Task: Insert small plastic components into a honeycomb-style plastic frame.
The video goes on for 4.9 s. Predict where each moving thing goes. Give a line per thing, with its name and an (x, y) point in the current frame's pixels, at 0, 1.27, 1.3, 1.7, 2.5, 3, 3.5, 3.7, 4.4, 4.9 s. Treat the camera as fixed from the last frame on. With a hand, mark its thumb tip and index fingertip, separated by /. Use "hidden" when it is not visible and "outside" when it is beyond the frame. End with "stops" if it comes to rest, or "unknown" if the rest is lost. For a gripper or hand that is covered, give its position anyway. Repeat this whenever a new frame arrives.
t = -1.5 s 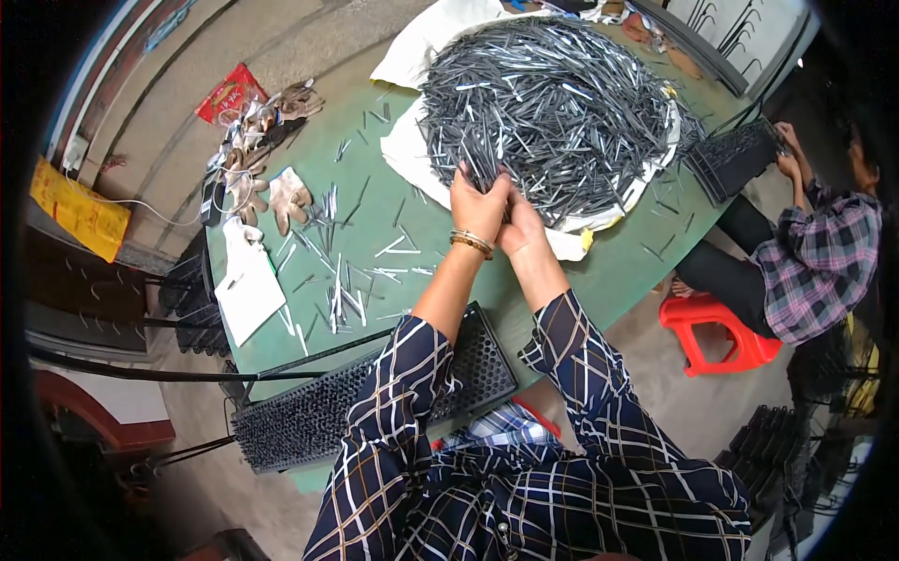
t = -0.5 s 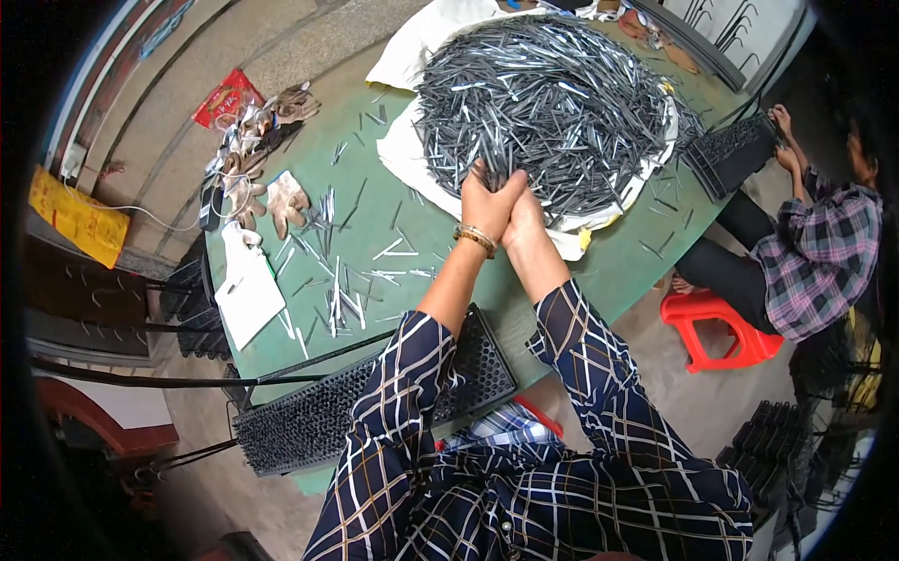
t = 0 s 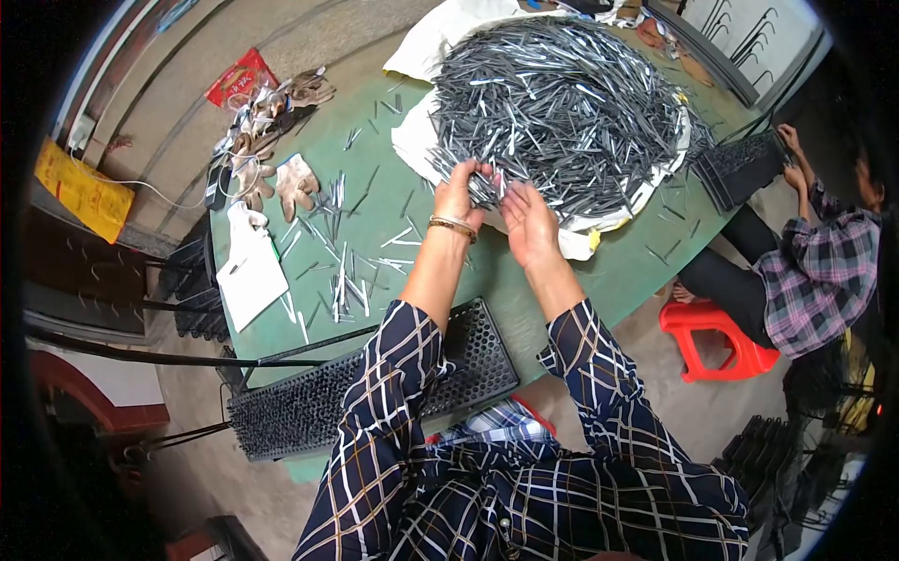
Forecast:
bundle of gray plastic sticks: (482, 185) (455, 429) (453, 429) (439, 438) (432, 440) stops
left hand: (472, 160)/(476, 162) (471, 432)/(473, 410) (468, 431)/(471, 409) (450, 438)/(455, 415) (441, 437)/(450, 427) stops
right hand: (530, 179)/(512, 181) (452, 389)/(445, 386) (450, 391)/(443, 388) (455, 393)/(430, 382) (421, 375)/(414, 357) (404, 370)/(390, 359) (405, 379)/(396, 369) (412, 410)/(413, 403) (414, 354)/(413, 344) (410, 372)/(407, 363)

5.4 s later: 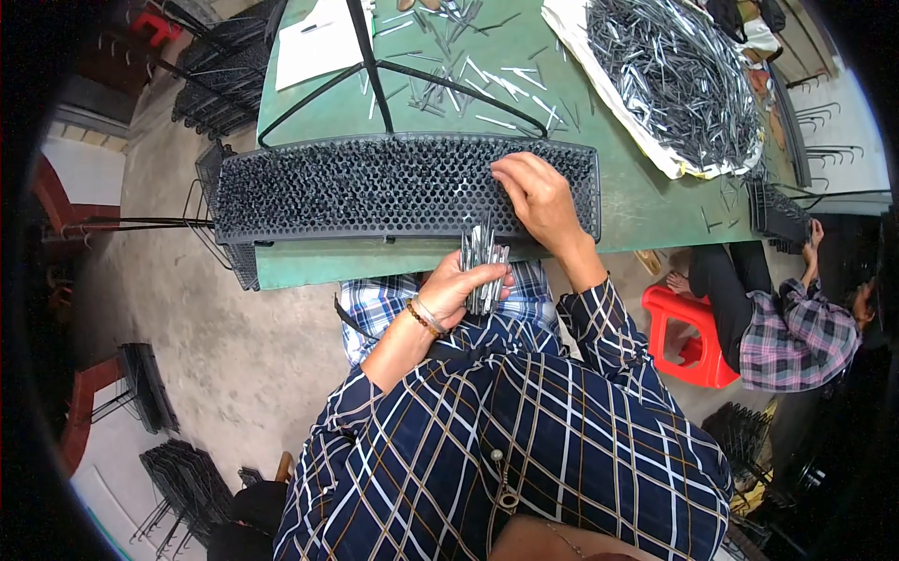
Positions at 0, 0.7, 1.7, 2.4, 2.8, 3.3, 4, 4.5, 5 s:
right hand: (502, 178)/(501, 166) (492, 213)/(491, 208) (491, 190)/(491, 173) (498, 169)/(497, 153) (491, 188)/(488, 171) (498, 234)/(497, 230) (514, 169)/(513, 159) (501, 187)/(500, 176) (497, 225)/(496, 227)

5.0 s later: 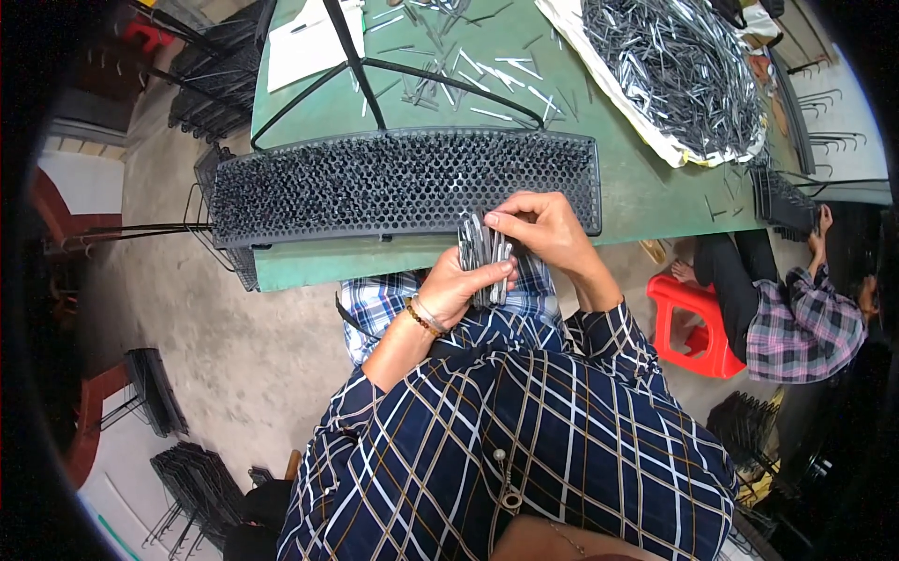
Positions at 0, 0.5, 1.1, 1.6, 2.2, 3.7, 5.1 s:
right hand: (493, 220)/(492, 222) (502, 164)/(496, 165) (458, 181)/(457, 172) (460, 188)/(460, 174) (464, 192)/(464, 184) (501, 214)/(497, 216) (469, 185)/(473, 177)

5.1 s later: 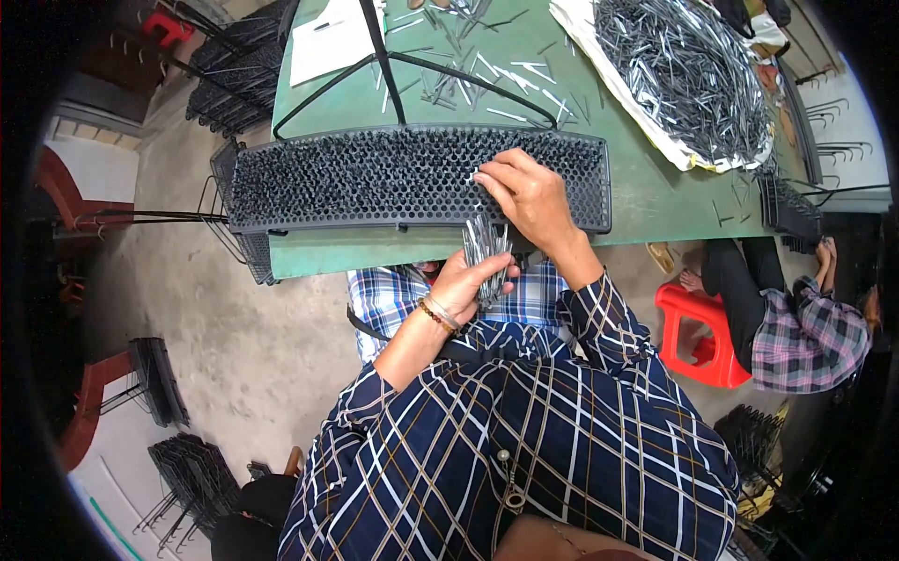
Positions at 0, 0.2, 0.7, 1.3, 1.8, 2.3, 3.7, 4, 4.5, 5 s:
a few gray plastic sticks: hidden hidden hidden hidden hidden hidden (516, 229) (522, 231) (557, 161) (552, 165)
right hand: (485, 178)/(489, 171) (478, 187)/(482, 180) (488, 180)/(492, 169) (512, 198)/(514, 189) (516, 195)/(513, 197) (531, 166)/(532, 154) (522, 209)/(517, 206) (529, 213)/(522, 208) (563, 154)/(559, 146) (566, 148)/(562, 140)

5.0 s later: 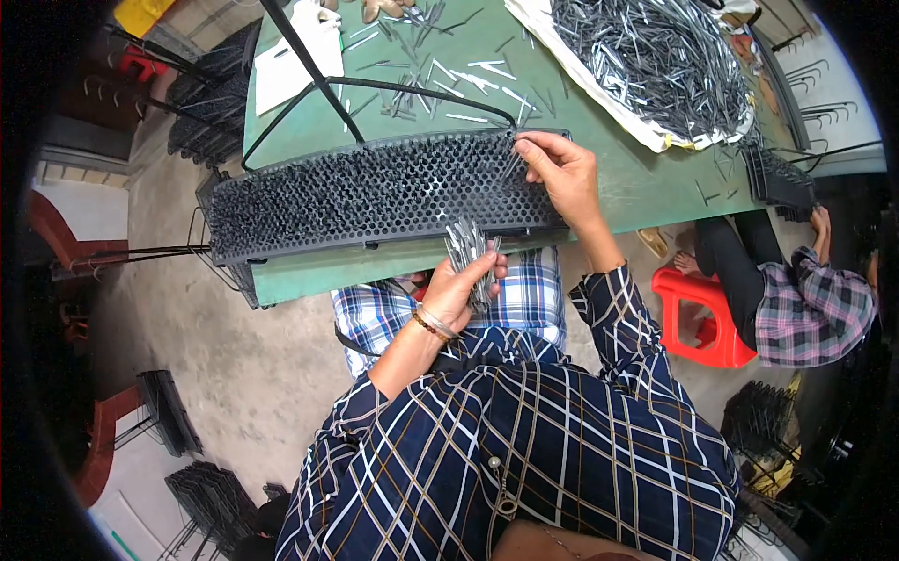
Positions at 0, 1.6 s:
right hand: (523, 145)/(519, 138) (495, 232)/(494, 219)

